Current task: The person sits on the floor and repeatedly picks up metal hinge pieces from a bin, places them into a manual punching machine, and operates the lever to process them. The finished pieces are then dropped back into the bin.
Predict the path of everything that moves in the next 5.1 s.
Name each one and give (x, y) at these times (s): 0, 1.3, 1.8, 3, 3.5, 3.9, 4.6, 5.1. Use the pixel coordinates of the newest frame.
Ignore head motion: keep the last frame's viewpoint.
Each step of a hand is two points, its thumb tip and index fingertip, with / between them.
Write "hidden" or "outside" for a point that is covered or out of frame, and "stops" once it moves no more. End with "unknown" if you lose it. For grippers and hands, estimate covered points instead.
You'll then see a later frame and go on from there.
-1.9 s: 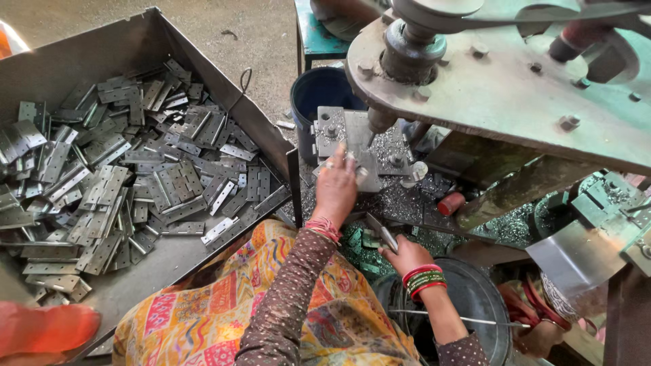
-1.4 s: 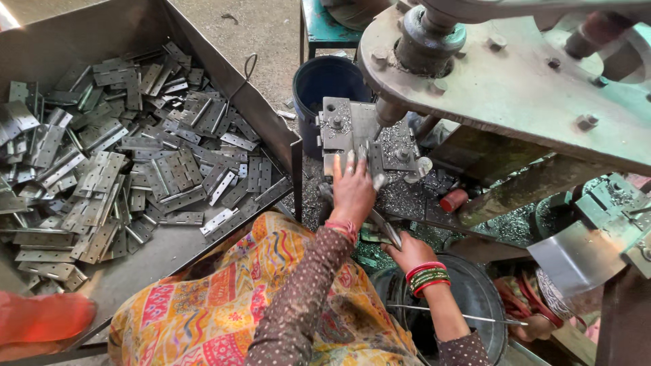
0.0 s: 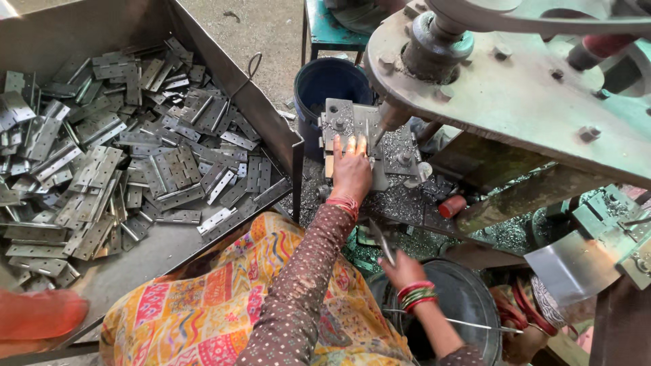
metal machine lever: (379, 239) (383, 220) (383, 213) (382, 227) (381, 228) (377, 237) (382, 221) (379, 232)
steel hinge: (179, 217) (167, 220) (158, 232) (371, 168) (370, 160) (368, 153) (367, 139) (366, 135)
left hand: (367, 160)/(363, 157) (182, 217)/(189, 204) (176, 230)/(173, 223) (376, 192)/(364, 170) (374, 178)/(365, 167) (367, 178)/(364, 166) (369, 165)/(362, 159) (367, 162)/(360, 163)
right hand: (380, 259)/(395, 259) (393, 247)/(411, 239) (391, 244)/(411, 245) (383, 249)/(402, 247) (382, 251)/(399, 250) (375, 260)/(389, 259) (383, 247)/(401, 245) (380, 255)/(398, 255)

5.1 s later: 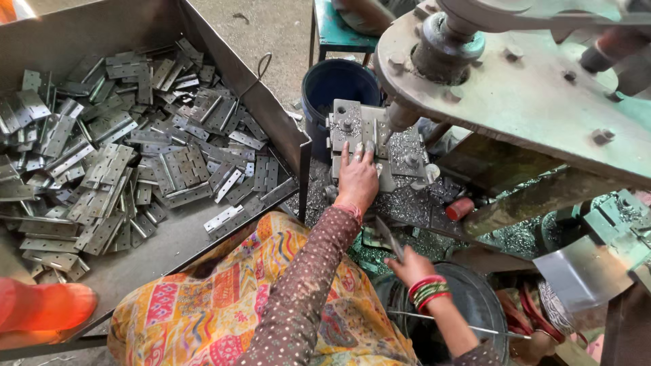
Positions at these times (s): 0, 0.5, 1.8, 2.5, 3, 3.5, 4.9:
steel hinge: (374, 137) (372, 130) (376, 170) (376, 154) (374, 147) (371, 130) (378, 127)
left hand: (375, 165)/(368, 165) (373, 160)/(368, 160) (376, 194)/(372, 171) (378, 177)/(373, 170) (373, 178)/(370, 168) (376, 170)/(367, 167) (235, 182)/(230, 177)
right hand: (387, 259)/(406, 259) (382, 264)/(395, 267) (389, 253)/(407, 254) (390, 258)/(407, 261) (384, 259)/(399, 263) (383, 260)/(396, 259) (392, 252)/(406, 254)

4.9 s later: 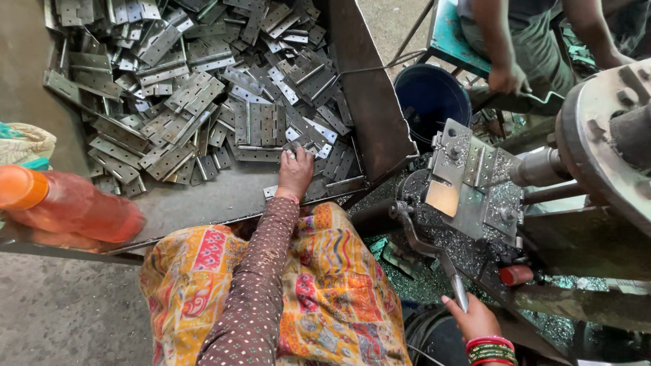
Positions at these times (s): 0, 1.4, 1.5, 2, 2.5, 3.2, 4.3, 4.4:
metal machine lever: (446, 264) (445, 267) (451, 270) (453, 276) (452, 269) (454, 273) (438, 275) (442, 266)
steel hinge: hidden (460, 153) (461, 198) (455, 200) (466, 137) (465, 205) (476, 203) (480, 190)
left hand: (308, 160)/(305, 153) (441, 167)/(437, 154) (451, 206)/(454, 184) (436, 217)/(446, 207) (439, 177)/(447, 166) (451, 220)/(466, 204) (469, 223)/(468, 209) (476, 214)/(467, 201)
right hand: (444, 296)/(453, 302) (441, 296)/(454, 306) (442, 296)/(455, 302) (443, 295)/(459, 302) (447, 294)/(461, 303) (446, 291)/(463, 298) (431, 297)/(445, 305) (436, 294)/(451, 298)

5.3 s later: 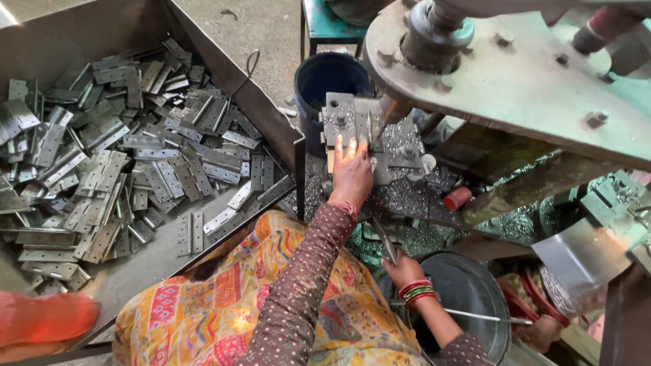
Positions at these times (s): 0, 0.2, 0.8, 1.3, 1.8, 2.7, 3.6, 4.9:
metal machine lever: (384, 239) (388, 224) (386, 221) (386, 224) (392, 223) (390, 224) (387, 229) (392, 220)
steel hinge: (368, 130) (369, 125) (370, 146) (382, 206) (372, 175) (344, 154) (370, 156) (370, 132)
left hand: (372, 164)/(366, 154) (370, 161)/(366, 159) (376, 174)/(366, 169) (402, 219)/(390, 188) (363, 192)/(368, 166) (360, 176)/(337, 155) (370, 171)/(364, 161) (369, 160)/(367, 153)
right hand: (381, 260)/(394, 257) (389, 250)/(406, 247) (389, 242)/(405, 243) (391, 239)/(400, 238) (386, 236)/(404, 235) (387, 242)/(405, 240) (386, 249)/(404, 246) (391, 244)/(408, 242)

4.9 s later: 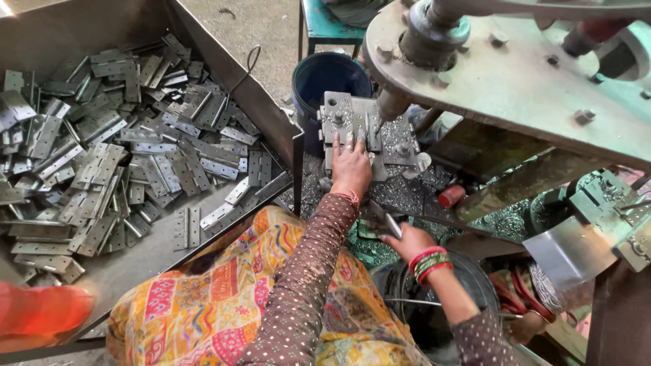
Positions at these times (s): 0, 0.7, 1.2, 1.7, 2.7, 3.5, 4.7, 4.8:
metal machine lever: (387, 220) (385, 229) (381, 221) (370, 217) (384, 223) (386, 222) (383, 229) (387, 223)
steel hinge: (366, 132) (368, 122) (365, 114) stops
steel hinge: (186, 228) (186, 228) (186, 228) (185, 217) (264, 143) (367, 150) (369, 142) (368, 133)
left hand: (365, 160)/(363, 153) (370, 157)/(365, 155) (310, 187)/(302, 174) (200, 207)/(196, 199) (280, 140)/(273, 138) (368, 174)/(361, 160) (371, 161)/(368, 152) (368, 155)/(363, 148)

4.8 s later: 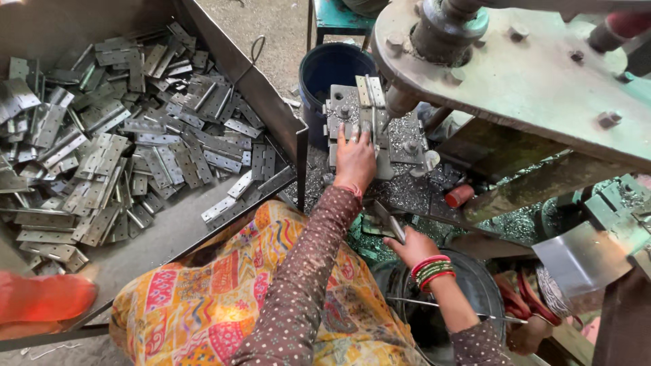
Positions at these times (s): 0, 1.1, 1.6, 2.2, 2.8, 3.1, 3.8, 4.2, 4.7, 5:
metal machine lever: (391, 222) (390, 222) (397, 231) (397, 231) (386, 221) (379, 238) (380, 234) (381, 240) (381, 232) (383, 237)
steel hinge: (373, 128) (372, 135) (381, 192) (371, 162) (370, 149) (370, 147) (371, 138) (368, 131) (367, 120) (366, 116)
left hand: (372, 151)/(368, 144) (378, 159)/(367, 156) (381, 196)/(374, 188) (369, 170)/(368, 151) (373, 173)/(367, 159) (372, 169)/(366, 155) (372, 176)/(369, 170) (373, 163)/(365, 157) (373, 154)/(366, 150) (366, 172)/(364, 169)
right hand: (388, 243)/(406, 244) (392, 236)/(406, 236) (415, 218)/(434, 208) (410, 221)/(424, 212) (401, 227)/(415, 217) (375, 255)/(387, 251) (379, 257)/(390, 254) (379, 256)/(390, 251) (382, 254)/(399, 258) (381, 252)/(393, 250)

